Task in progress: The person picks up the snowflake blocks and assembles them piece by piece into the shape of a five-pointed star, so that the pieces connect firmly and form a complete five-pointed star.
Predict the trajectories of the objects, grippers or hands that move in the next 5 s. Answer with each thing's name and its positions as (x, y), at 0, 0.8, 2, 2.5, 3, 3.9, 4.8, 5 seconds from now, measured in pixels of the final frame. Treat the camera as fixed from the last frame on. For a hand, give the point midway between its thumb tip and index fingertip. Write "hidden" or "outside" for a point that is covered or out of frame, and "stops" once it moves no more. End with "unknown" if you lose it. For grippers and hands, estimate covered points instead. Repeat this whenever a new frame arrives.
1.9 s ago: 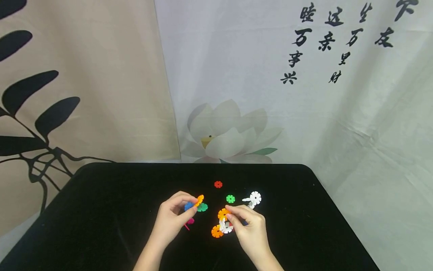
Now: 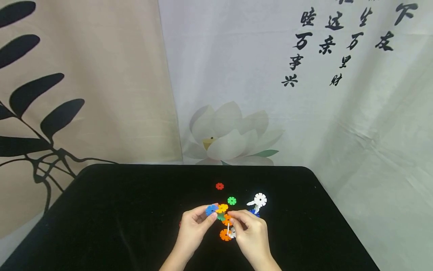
large multicolored snowflake block assembly: (235, 225) (236, 225) (234, 228) (230, 229) (224, 230) (206, 229) stops
blue, orange and green snowflake block cluster: (217, 212) (217, 210) (217, 211) (216, 208) (206, 203) (195, 200) stops
green snowflake block: (232, 201) (232, 201) (232, 201) (232, 201) (232, 201) (231, 201) (236, 195) (237, 193)
left hand: (214, 209) (214, 208) (218, 213) (215, 211) (204, 205) (192, 201) (195, 200) (196, 201)
right hand: (225, 216) (225, 216) (225, 217) (222, 217) (238, 197) (227, 200) (234, 195) (235, 193)

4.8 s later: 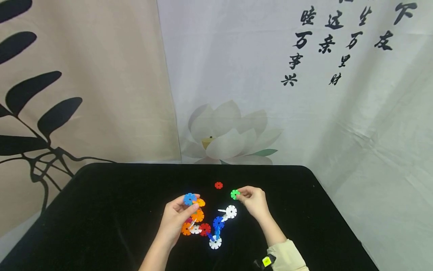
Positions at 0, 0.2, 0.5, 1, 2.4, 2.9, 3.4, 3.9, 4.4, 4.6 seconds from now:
large multicolored snowflake block assembly: (206, 227) (207, 227) (208, 228) (210, 228) (219, 232) (218, 222) (236, 212) stops
blue, orange and green snowflake block cluster: (194, 201) (195, 202) (197, 201) (200, 203) (207, 208) (203, 204) (217, 212) (221, 211) (220, 214) (219, 214)
green snowflake block: (235, 194) (237, 192) (235, 193) (223, 206) (221, 210) (219, 203) (227, 202) (232, 201) (231, 203) (230, 203)
left hand: (194, 199) (196, 200) (197, 200) (200, 202) (207, 206) (204, 203) (214, 210) (188, 205) (187, 219) (188, 221)
right hand: (233, 194) (235, 192) (234, 192) (223, 205) (219, 208) (215, 207) (224, 203) (229, 201) (227, 203) (226, 203)

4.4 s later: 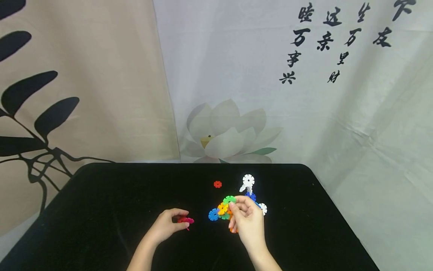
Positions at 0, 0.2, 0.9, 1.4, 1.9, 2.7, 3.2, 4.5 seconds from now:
large multicolored snowflake block assembly: (237, 208) (236, 208) (233, 210) (229, 213) (226, 214) (225, 215) (226, 216) (211, 216)
blue, orange and green snowflake block cluster: (219, 213) (218, 214) (215, 218) (211, 224) (207, 230) (207, 233) (210, 233) (192, 226)
green snowflake block: (229, 202) (228, 202) (225, 205) (219, 210) (214, 215) (212, 217) (215, 218) (200, 211)
red and pink snowflake block cluster: (185, 221) (186, 222) (183, 203) (191, 196) (199, 199) (206, 202) (210, 202) (196, 197)
left hand: (186, 218) (187, 220) (183, 201) (184, 193) (194, 196) (202, 200) (206, 202) (194, 195)
right hand: (225, 202) (224, 202) (221, 205) (216, 209) (210, 215) (208, 217) (211, 216) (219, 203)

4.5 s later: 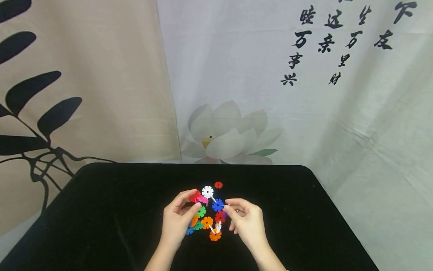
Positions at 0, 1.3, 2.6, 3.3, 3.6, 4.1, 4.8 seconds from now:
large multicolored snowflake block assembly: (212, 216) (202, 219) (203, 218) (209, 217) (210, 220) (213, 224) (214, 224)
blue, orange and green snowflake block cluster: (193, 226) (176, 225) (179, 225) (186, 227) (189, 228) (195, 230) (197, 231)
green snowflake block: (201, 212) (184, 212) (188, 213) (194, 213) (197, 214) (203, 216) (206, 217)
red and pink snowflake block cluster: (198, 197) (183, 197) (187, 198) (192, 198) (196, 199) (201, 202) (202, 203)
red snowflake block: (219, 185) (218, 185) (219, 179) (217, 201) (213, 207) (216, 209) (217, 208)
left hand: (195, 195) (181, 194) (184, 196) (190, 197) (193, 198) (198, 201) (203, 204)
right hand: (220, 204) (216, 185) (217, 179) (216, 203) (212, 209) stops

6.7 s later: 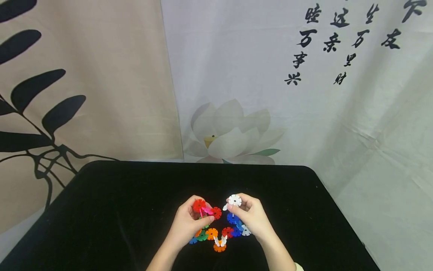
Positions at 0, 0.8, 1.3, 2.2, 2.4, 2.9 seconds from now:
large multicolored snowflake block assembly: (221, 231) (219, 230) (212, 222) (213, 221) (213, 215) (215, 206)
blue, orange and green snowflake block cluster: (198, 237) (197, 237) (192, 227) (192, 226) (190, 224) (199, 221)
green snowflake block: (205, 228) (205, 227) (203, 223) (199, 216) (198, 212) (201, 206)
red and pink snowflake block cluster: (202, 208) (202, 209) (197, 202) (196, 200) (192, 197) (193, 193)
red snowflake block: (216, 213) (215, 214) (209, 207) (208, 204) (205, 199) (207, 192)
left hand: (207, 209) (206, 209) (202, 202) (201, 200) (198, 196) (196, 190)
right hand: (224, 204) (224, 207) (218, 203) (216, 200) (221, 193) (232, 196)

